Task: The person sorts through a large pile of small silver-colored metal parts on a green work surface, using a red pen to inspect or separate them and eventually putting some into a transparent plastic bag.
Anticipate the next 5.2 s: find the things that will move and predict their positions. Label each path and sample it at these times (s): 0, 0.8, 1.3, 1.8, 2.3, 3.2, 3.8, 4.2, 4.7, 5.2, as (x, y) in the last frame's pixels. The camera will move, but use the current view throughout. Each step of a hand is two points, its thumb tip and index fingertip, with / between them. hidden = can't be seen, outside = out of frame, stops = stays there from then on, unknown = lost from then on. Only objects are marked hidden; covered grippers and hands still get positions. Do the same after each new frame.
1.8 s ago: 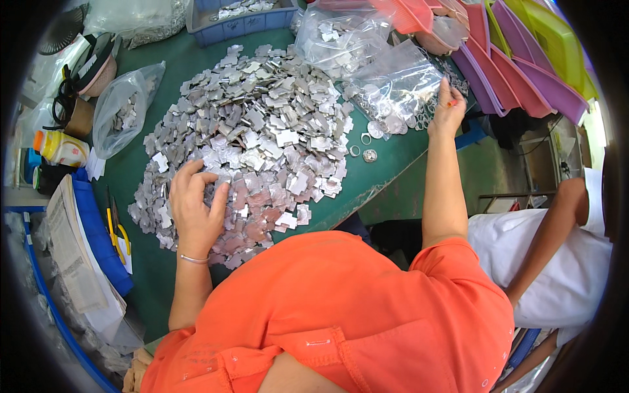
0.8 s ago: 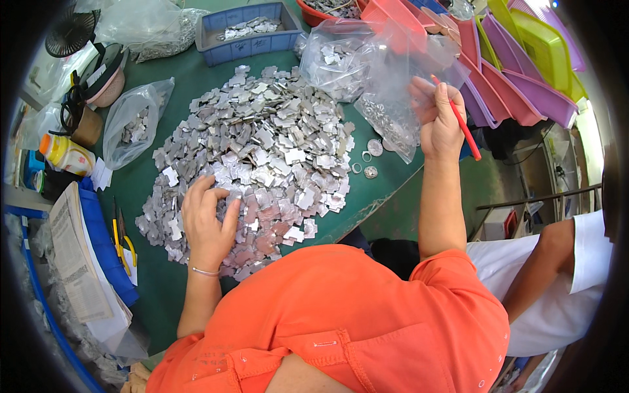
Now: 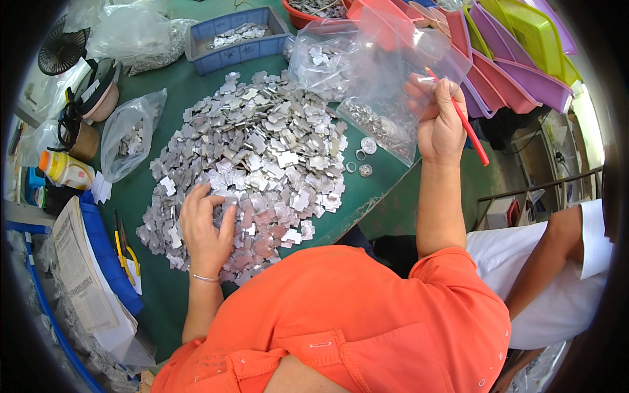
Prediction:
red pen: (459, 116) (474, 147) (479, 179) (469, 196) (488, 189) (493, 205) (501, 212) (530, 282) (549, 278) (542, 261)
clear zip bag of small metal rings: (401, 91) (411, 111) (428, 137) (412, 170) (422, 157) (432, 155) (590, 226) (590, 226) hidden hidden
right hand: (447, 82)/(437, 84) (465, 106)/(451, 109) (478, 135)/(459, 137) (467, 154)/(456, 161) (485, 141)/(470, 147) (501, 151)/(488, 150) (507, 176)/(491, 173) (545, 248)/(525, 236) (570, 273)/(555, 279) (560, 251)/(536, 231)

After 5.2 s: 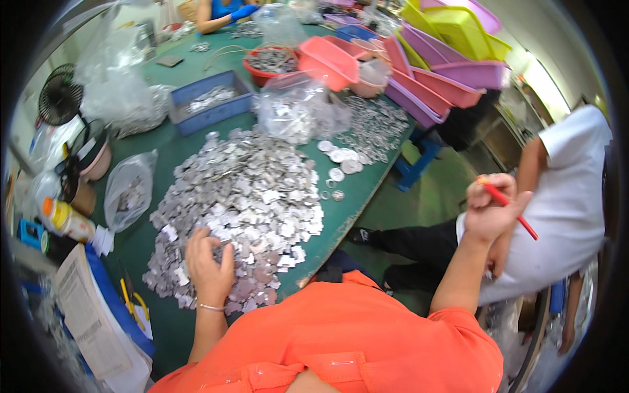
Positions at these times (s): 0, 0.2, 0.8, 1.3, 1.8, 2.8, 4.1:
red pen: (508, 206) (371, 221) (317, 170) (298, 193) (282, 170) (279, 204) (270, 232)
flat silver metal piece: hidden hidden hidden hidden hidden (247, 204) (243, 236)
left hand: (226, 248)/(216, 246) (229, 248)/(217, 246) (234, 252)/(222, 250) (233, 251)/(219, 250) (236, 252)/(222, 251) (228, 246)/(214, 241) (232, 236)/(234, 234)
right hand: (523, 190)/(491, 185) (341, 206)/(337, 208) (299, 164)/(301, 156) (279, 181)/(281, 177) (273, 162)/(276, 154) (252, 199)/(263, 186) (248, 231)/(260, 220)

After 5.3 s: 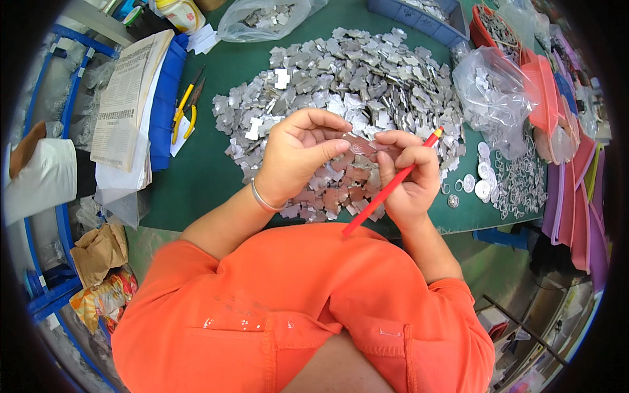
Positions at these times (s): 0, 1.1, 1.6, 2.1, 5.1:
red pen: (394, 182) (394, 124) (392, 168) (397, 171) (414, 109)
flat silver metal piece: hidden hidden (361, 130) (367, 138) (396, 80)
left hand: (344, 142)/(344, 125) (335, 143)/(340, 121) (350, 131)/(349, 119) (346, 134)/(350, 131) (82, 154)/(68, 129)
right hand: (383, 151)/(400, 158) (384, 113)/(394, 107) (369, 140)/(388, 145) (374, 147)/(399, 154) (405, 86)/(421, 87)

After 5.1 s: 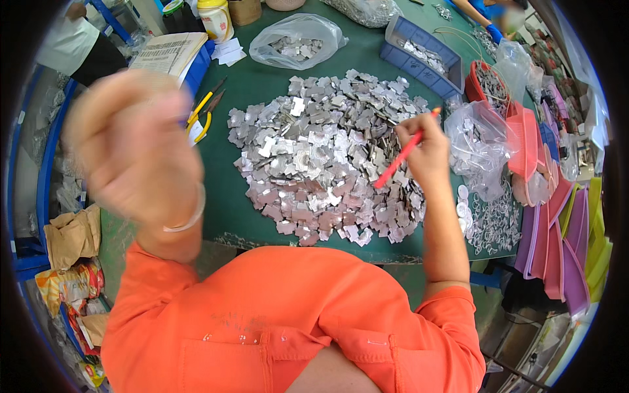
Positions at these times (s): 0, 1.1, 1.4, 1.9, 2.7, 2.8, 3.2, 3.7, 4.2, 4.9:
red pen: (406, 149) (401, 154) (395, 195) (380, 210) (383, 214) (384, 214) (391, 210) (384, 209) (480, 155) (373, 197)
left hand: (155, 113)/(151, 84) (325, 152)/(327, 139) (331, 162)/(330, 145) (357, 177)/(359, 165) (348, 181)/(351, 173) (348, 181)/(351, 173) (346, 177)/(349, 161) (349, 172)/(349, 167) (331, 162)/(334, 157) (351, 165)/(353, 162)
right hand: (402, 129)/(414, 132) (390, 135)/(399, 137) (384, 178)/(400, 180) (368, 182)/(386, 193) (370, 189)/(389, 197) (372, 188)/(389, 198) (376, 182)/(391, 187) (368, 188)/(390, 194) (485, 139)/(490, 148) (362, 177)/(377, 181)

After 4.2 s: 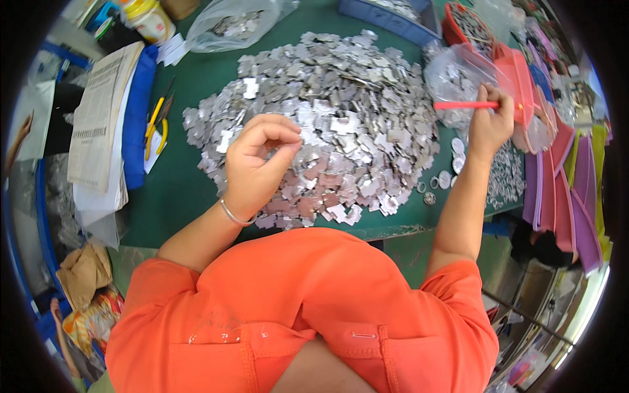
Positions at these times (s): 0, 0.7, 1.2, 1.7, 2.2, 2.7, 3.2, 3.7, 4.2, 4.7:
red pen: (470, 104) (351, 173) (354, 164) (349, 165) (349, 185) (346, 186) (355, 188) (375, 182) (469, 98) (340, 170)
flat silver metal piece: hidden (334, 145) (332, 134) (326, 135) (317, 150) (321, 154) (324, 151) (319, 153) hidden hidden
left hand: (294, 145)/(294, 139) (318, 142)/(321, 137) (321, 142)/(318, 132) (314, 147)/(317, 126) (304, 154)/(304, 141) (304, 161)/(306, 152) (308, 156)/(310, 146) (306, 157)/(303, 148) (281, 128)/(281, 116) (302, 144)/(298, 138)
right hand: (474, 86)/(481, 95) (335, 153)/(351, 155) (343, 140)/(360, 148) (334, 145)/(352, 144) (333, 153)/(353, 153) (335, 159)/(351, 167) (335, 159)/(358, 167) (339, 147)/(349, 149) (482, 85)/(488, 93) (322, 150)/(342, 150)

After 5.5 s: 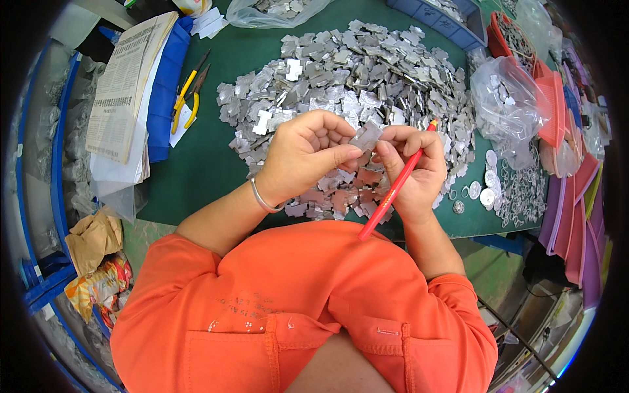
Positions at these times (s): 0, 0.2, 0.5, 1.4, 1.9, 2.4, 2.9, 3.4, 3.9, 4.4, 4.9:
red pen: (399, 181) (397, 179) (395, 161) (399, 124) (392, 159) (399, 169) (392, 173) (388, 181) (390, 178) (399, 172) (416, 166)
flat silver metal piece: hidden hidden hidden hidden (363, 121) (363, 136) (365, 140) (361, 147) (364, 135) (362, 132) (360, 128)
left hand: (354, 150)/(351, 132) (355, 150)/(350, 131) (350, 151)/(347, 130) (312, 82)/(310, 72) (339, 114)/(346, 114) (340, 120)/(350, 129) (347, 132)/(350, 137) (352, 137)/(357, 134) (347, 133)/(349, 122) (348, 136)/(344, 115) (346, 141)/(346, 109)
right hand: (381, 148)/(407, 151) (381, 145)/(405, 149) (381, 125)/(404, 132) (388, 99)/(403, 99) (379, 126)/(400, 129) (378, 136)/(401, 135) (378, 142)/(401, 150) (366, 152)/(394, 165) (373, 147)/(398, 152) (387, 129)/(400, 134) (383, 128)/(385, 137)

